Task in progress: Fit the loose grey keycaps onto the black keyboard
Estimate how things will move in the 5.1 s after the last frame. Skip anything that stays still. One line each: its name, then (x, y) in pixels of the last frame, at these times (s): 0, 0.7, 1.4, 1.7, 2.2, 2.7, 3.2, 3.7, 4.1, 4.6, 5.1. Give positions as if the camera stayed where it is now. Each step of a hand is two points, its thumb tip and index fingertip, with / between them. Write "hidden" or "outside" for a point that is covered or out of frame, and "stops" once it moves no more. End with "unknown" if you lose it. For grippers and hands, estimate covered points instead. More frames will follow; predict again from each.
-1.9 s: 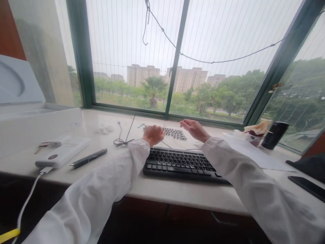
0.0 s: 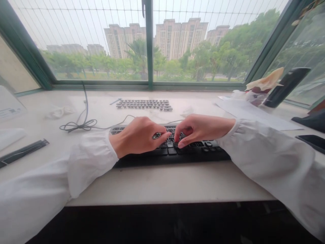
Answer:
left hand: (169, 136)/(158, 141) (169, 144)/(175, 144) (168, 148)/(177, 145) (169, 150)/(175, 151) (171, 150)/(172, 153) (173, 152)/(167, 157) (171, 146)/(170, 148) (172, 149)/(168, 151) (174, 150)/(168, 151) (174, 149)/(165, 153) (173, 149)/(170, 149)

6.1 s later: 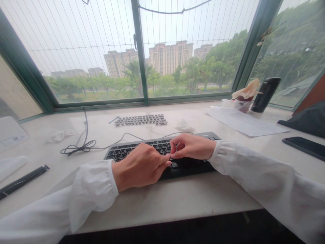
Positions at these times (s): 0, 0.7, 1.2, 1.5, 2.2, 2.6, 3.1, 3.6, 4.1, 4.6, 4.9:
small grey keycap: hidden hidden hidden hidden hidden hidden hidden (157, 123) (165, 128) (170, 143) (170, 145)
left hand: (168, 163)/(160, 168) (169, 166)/(164, 165) (159, 145)/(150, 153) (154, 141)/(144, 150) (145, 131)/(137, 140) (143, 130)/(136, 136) (142, 132)/(138, 134) (142, 133)/(139, 133) (146, 134)/(143, 139) (167, 147)/(163, 138) (168, 150)/(163, 141)
right hand: (172, 157)/(174, 157) (172, 159)/(175, 158) (174, 140)/(178, 141) (178, 134)/(180, 136) (184, 129)/(187, 130) (182, 128)/(184, 130) (159, 122)/(159, 120) (158, 124)/(158, 123) (165, 131)/(166, 127) (173, 147)/(172, 140) (173, 148)/(173, 141)

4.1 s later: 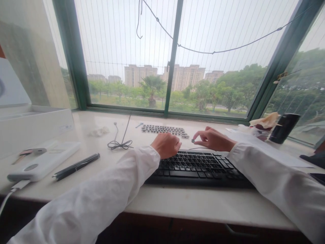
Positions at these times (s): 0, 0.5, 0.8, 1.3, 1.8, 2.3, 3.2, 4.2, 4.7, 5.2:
small grey keycap: (193, 141) (203, 155) (204, 156) (205, 161) (207, 167) stops
left hand: (180, 143)/(174, 147) (201, 157)/(194, 149) (202, 160)/(195, 152) (204, 163)/(196, 160) (203, 166)/(203, 164) (199, 166)/(206, 168) (197, 167)/(207, 170) stops
right hand: (194, 144)/(194, 140) (206, 159)/(203, 152) (207, 160)/(204, 153) (207, 164)/(203, 158) (210, 170)/(205, 166) stops

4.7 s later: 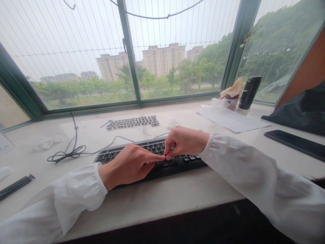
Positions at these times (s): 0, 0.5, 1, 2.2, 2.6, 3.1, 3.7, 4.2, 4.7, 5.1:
long grey keycap: (155, 124) (155, 124) (155, 124) (155, 124) (155, 124) (155, 124) (155, 124) (155, 125) (172, 136) (176, 151)
left hand: (151, 161)/(167, 160) (152, 161)/(167, 158) (156, 161)/(164, 163) (146, 151)/(156, 149) (146, 153)/(156, 152) (134, 141)/(142, 142) (138, 125)/(140, 126) (154, 125)/(152, 125) (171, 142)/(164, 138) (176, 156)/(174, 152)
right hand: (167, 160)/(165, 155) (167, 158)/(166, 155) (167, 158)/(170, 155) (171, 136)/(175, 134) (182, 123)/(185, 123) (186, 117)/(195, 121) (186, 124)/(191, 124) (180, 123)/(184, 123) (173, 126)/(177, 131) (178, 148)/(180, 148)

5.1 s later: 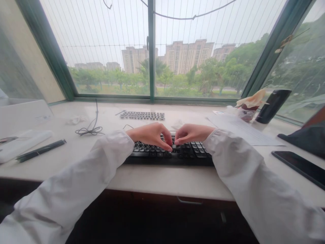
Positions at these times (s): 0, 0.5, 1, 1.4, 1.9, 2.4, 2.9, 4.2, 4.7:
left hand: (171, 150)/(171, 147) (173, 150)/(172, 147) (173, 150)/(171, 148) (174, 151)/(172, 148) (173, 152)/(171, 148) (173, 153)/(170, 150) (172, 150)/(169, 148) (168, 141)/(159, 137) (173, 149)/(168, 147)
right hand: (175, 144)/(178, 145) (175, 148)/(177, 148) (175, 149)/(178, 147) (175, 150)/(179, 148) (174, 150)/(178, 148) (175, 152)/(179, 147) (175, 152)/(179, 148) (175, 150)/(176, 146) (177, 153)/(179, 147)

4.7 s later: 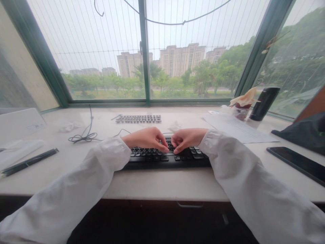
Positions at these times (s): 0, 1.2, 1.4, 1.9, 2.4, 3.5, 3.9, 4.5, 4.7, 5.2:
wide grey keycap: (158, 121) (158, 121) (158, 121) (158, 121) (158, 121) (167, 131) (172, 143) (172, 145) stops
left hand: (169, 152)/(165, 150) (169, 151)/(164, 149) (168, 152)/(163, 149) (163, 148)/(159, 146) (153, 124)/(149, 124) (167, 134)/(165, 132) (171, 146)/(170, 146) (171, 149)/(170, 147) stops
right hand: (174, 155)/(177, 149) (172, 152)/(177, 142) (172, 153)/(178, 143) (170, 148)/(176, 141) (178, 129)/(181, 128) (177, 127)/(179, 128) (170, 139)/(174, 140) (170, 142)/(173, 142) (170, 142)/(172, 143) (173, 150)/(175, 147)

